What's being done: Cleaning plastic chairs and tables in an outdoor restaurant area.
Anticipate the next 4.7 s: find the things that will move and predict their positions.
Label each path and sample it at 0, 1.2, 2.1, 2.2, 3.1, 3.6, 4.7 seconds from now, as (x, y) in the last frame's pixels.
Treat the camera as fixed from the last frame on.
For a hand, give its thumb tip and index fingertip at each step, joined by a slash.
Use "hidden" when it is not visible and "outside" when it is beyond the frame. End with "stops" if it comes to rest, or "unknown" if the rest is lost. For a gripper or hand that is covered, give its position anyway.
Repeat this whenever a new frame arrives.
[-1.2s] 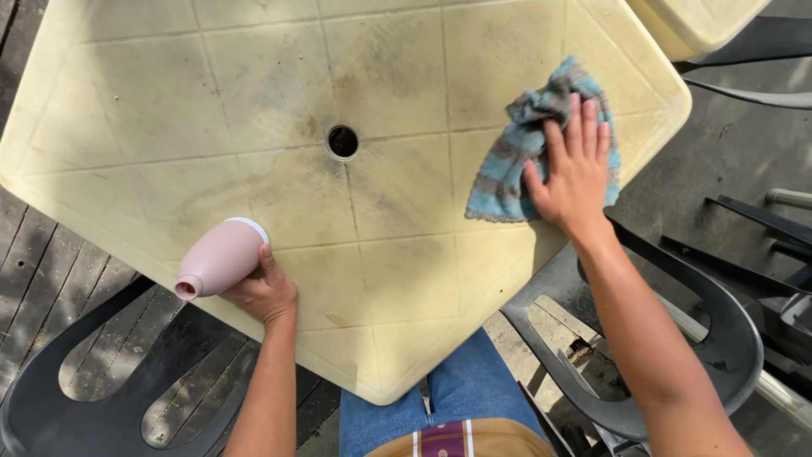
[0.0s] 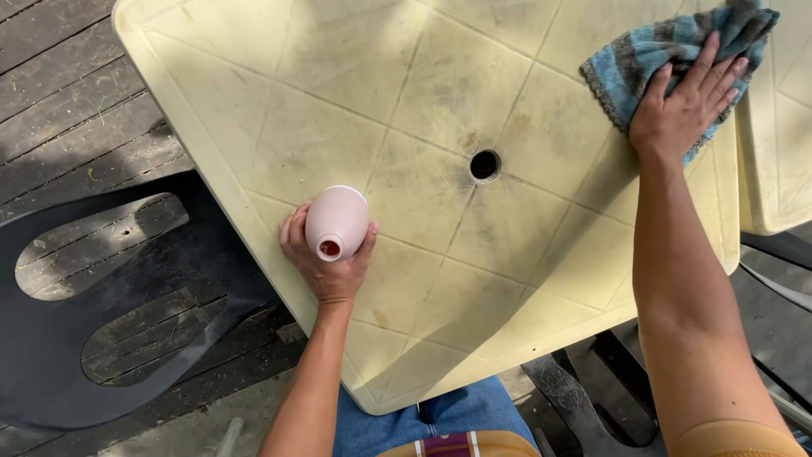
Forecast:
pink vase with white base: (336, 222) (328, 183) (345, 165) (342, 162) (268, 189) (136, 244) (471, 241)
blue and gray striped cloth: (679, 74) (660, 46) (594, 3) (573, 34) (432, 250) outside (576, 219)
left hand: (372, 225)/(305, 211) (361, 193)/(300, 147) (384, 178)/(330, 127) (382, 176)/(327, 124) (332, 177)/(282, 155) (208, 242)/(168, 232) (483, 265)/(478, 211)
right hand: (666, 71)/(712, 39) (657, 44)/(709, 18) outside unknown

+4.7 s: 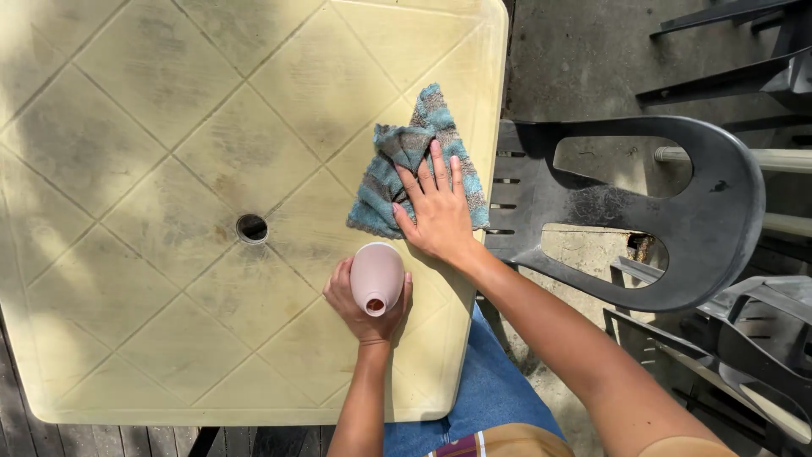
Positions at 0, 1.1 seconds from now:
blue and gray striped cloth: (416, 171) (451, 230)
left hand: (409, 274)/(352, 258) (397, 287)/(333, 279)
right hand: (392, 204)/(396, 160) (455, 254)/(459, 224)

